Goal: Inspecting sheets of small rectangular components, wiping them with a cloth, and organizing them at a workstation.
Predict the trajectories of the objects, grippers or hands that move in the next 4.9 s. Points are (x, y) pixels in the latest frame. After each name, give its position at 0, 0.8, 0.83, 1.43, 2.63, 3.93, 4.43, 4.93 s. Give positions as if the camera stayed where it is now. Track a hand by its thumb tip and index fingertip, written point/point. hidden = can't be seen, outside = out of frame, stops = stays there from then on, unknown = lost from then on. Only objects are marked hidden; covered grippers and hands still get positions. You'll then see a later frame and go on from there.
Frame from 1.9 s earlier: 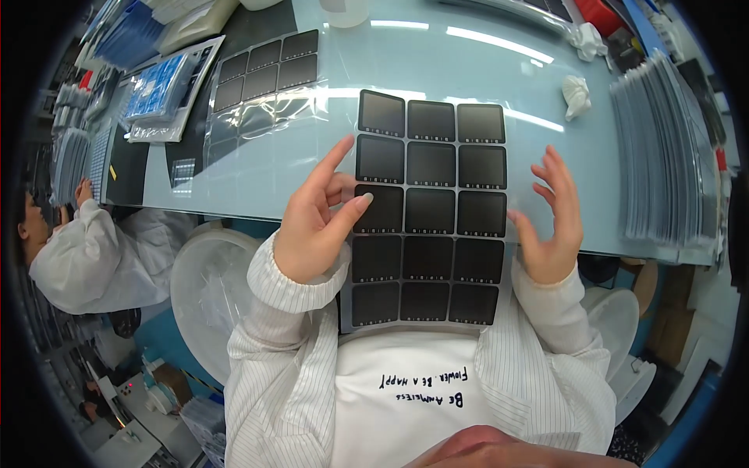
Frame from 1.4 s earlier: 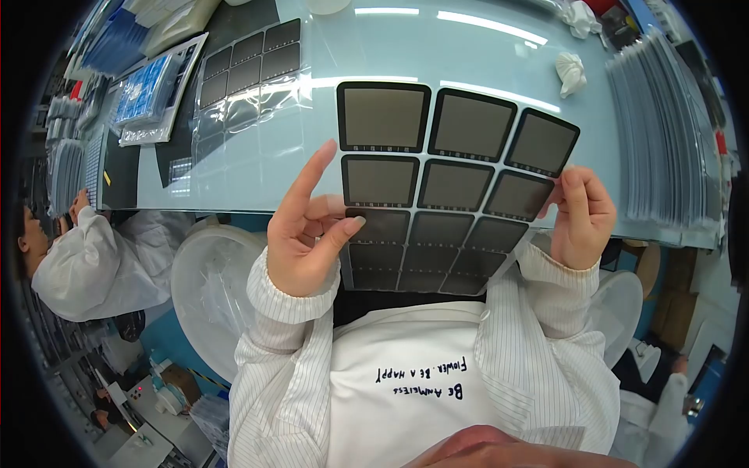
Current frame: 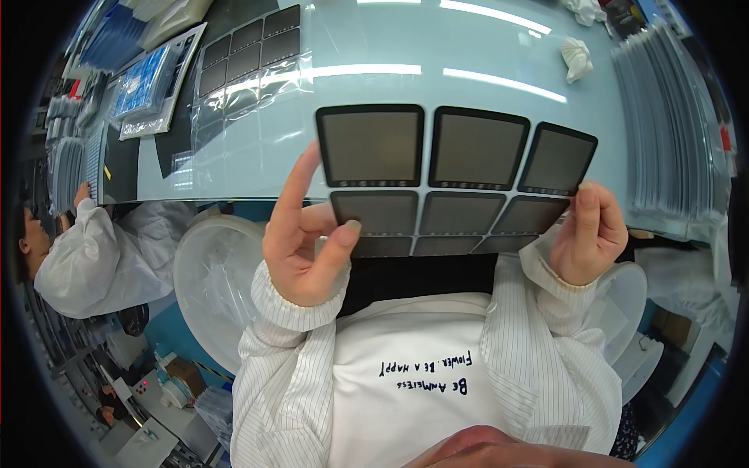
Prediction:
clear sheet of black rectangular panels: (447, 243) (436, 250) (437, 250) (447, 247) (463, 212) (493, 191) (508, 153) (493, 151)
left hand: (351, 230)/(303, 150) (327, 213)/(278, 145) (327, 215)/(278, 146) (333, 214)/(288, 144) (365, 227)/(378, 209) (380, 232)/(394, 204) (372, 231)/(383, 203) (356, 228)/(364, 200)
right hand: (585, 194)/(576, 186) (573, 194)/(563, 191) (575, 195)/(564, 191) (577, 177)/(564, 165) (615, 148)/(615, 119) (633, 126)/(631, 97) (651, 97)/(644, 69) (650, 93)/(641, 63)

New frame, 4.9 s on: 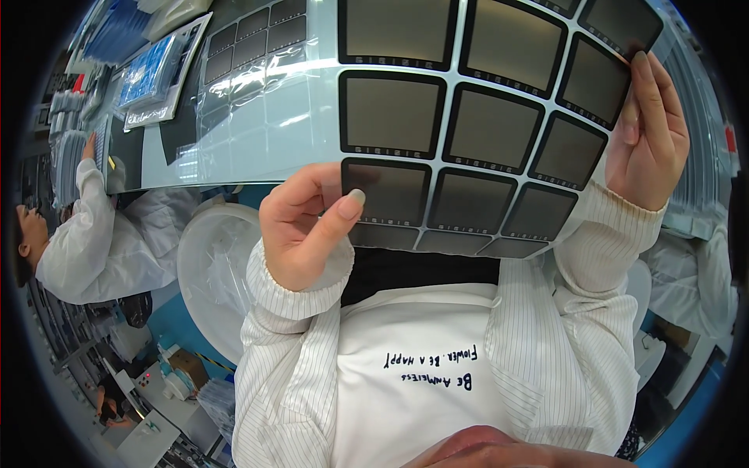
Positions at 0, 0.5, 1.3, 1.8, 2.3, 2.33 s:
clear sheet of black rectangular panels: (491, 131) (450, 118) (442, 57) (448, 41) (471, 50) (476, 50)
left hand: (356, 206)/(364, 179) (313, 190)/(318, 162) (291, 178)/(299, 148) unknown
right hand: (650, 80)/(640, 50) (630, 43)/(616, 32) outside unknown

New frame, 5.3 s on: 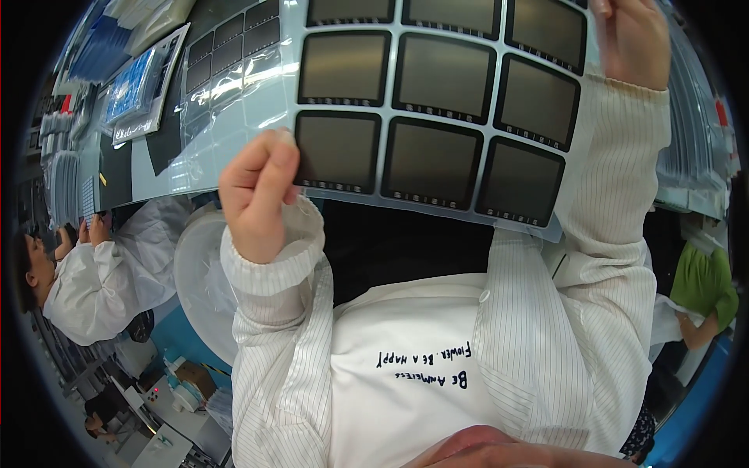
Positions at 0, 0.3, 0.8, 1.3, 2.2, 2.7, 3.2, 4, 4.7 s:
clear sheet of black rectangular panels: (451, 12) (456, 52) (453, 63) (433, 77) (436, 84) (432, 87) (433, 77) (436, 58) (438, 57)
crumpled white cloth: hidden hidden hidden hidden hidden hidden hidden (517, 35) (451, 132)
left hand: (277, 142)/(299, 160) (323, 161)/(332, 194) (329, 168)/(331, 204) (317, 188)/(321, 214) (336, 209)/(323, 229) (347, 207)/(333, 223) (347, 188)/(339, 212) (348, 143)/(334, 176) (344, 141)/(327, 173)

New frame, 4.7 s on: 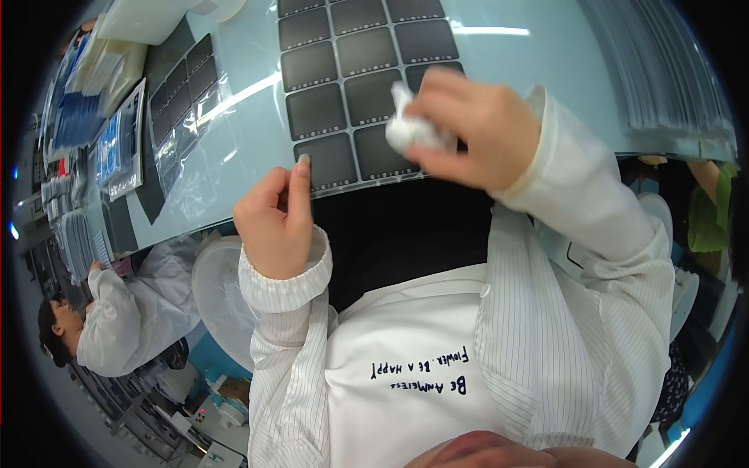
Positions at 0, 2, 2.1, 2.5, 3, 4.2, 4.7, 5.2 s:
crumpled white cloth: (412, 129) (308, 145) (307, 159) (316, 120) (334, 181) (334, 161) (388, 111) outside
left hand: (301, 163)/(295, 198) (277, 182)/(261, 141) (277, 183)/(261, 140) (276, 182)/(264, 140) (279, 184)/(270, 149) (304, 190)/(288, 160) (303, 186)/(295, 146) (305, 176)/(293, 139)
right hand: (425, 128)/(424, 98) (305, 131)/(314, 103) (302, 141)/(310, 112) (302, 154)/(304, 127) (343, 169)/(336, 142) (357, 142)/(347, 111) (410, 122)/(399, 88) outside

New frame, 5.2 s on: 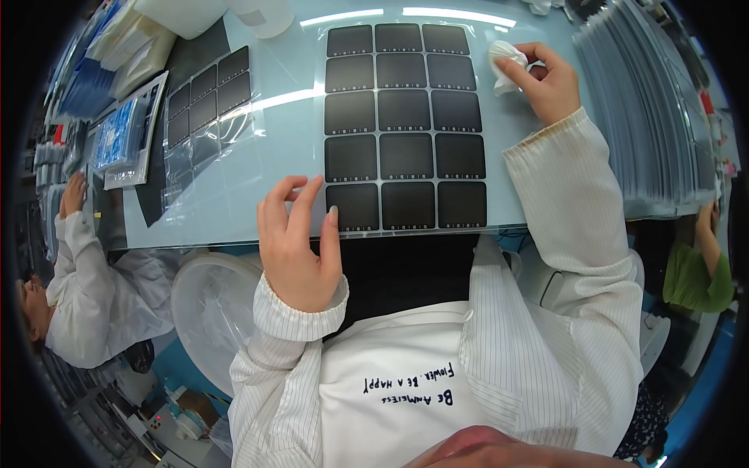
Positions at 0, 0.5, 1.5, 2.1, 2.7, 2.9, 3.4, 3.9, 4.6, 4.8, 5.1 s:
clear sheet of black rectangular panels: (404, 111) (404, 111) (380, 160) (374, 207) (411, 185) (424, 176) (454, 139) (694, 91) (681, 88) stops
crumpled white cloth: (507, 63) (475, 69) hidden (517, 63) (524, 61) stops
left hand: (323, 213)/(318, 178) (279, 197)/(284, 153) (294, 235)/(285, 186) (288, 275)/(283, 226) (333, 266)/(309, 199) (347, 266)/(317, 190) (362, 244)/(376, 206) (352, 188)/(361, 159) (352, 196)/(362, 166) stops
right hand: (500, 61)/(509, 54) (483, 74)/(490, 69) (489, 41)/(492, 44) (512, 39)/(515, 41) (553, 278)/(538, 250) (521, 322)/(494, 289) (568, 208)/(565, 220) (729, 201)/(725, 207) (568, 68)/(570, 37) outside outside

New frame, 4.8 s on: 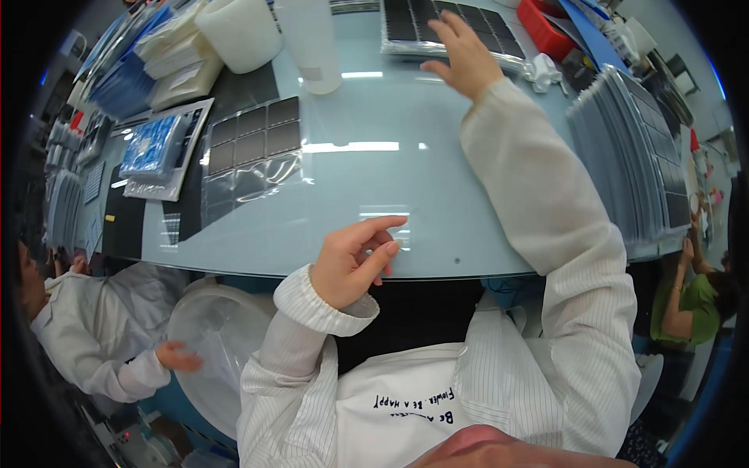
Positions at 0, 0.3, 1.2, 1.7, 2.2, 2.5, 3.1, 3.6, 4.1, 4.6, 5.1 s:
clear sheet of black rectangular panels: (456, 26) (446, 27) (406, 244) (422, 257) (442, 285) (450, 299) (446, 302) (433, 308) (430, 305) (443, 277) (441, 277)
left hand: (390, 246)/(400, 223) (387, 248)/(399, 227) (320, 204)/(367, 192) (353, 237)/(334, 188) (365, 278)/(321, 210) (378, 291)/(329, 221) (377, 298)/(327, 226) (351, 285)/(298, 217) (335, 275)/(292, 215) (360, 286)/(349, 272) (346, 282)/(330, 297)
right hand: (427, 65)/(432, 28) (436, 60)/(433, 35) (480, 284)/(470, 281) (522, 195)/(512, 176) (549, 222)/(539, 222) (555, 222)/(546, 222) (553, 227)/(546, 225) (549, 242)/(541, 241) (539, 240)/(533, 224) (559, 212)/(561, 190) (570, 215)/(569, 186)

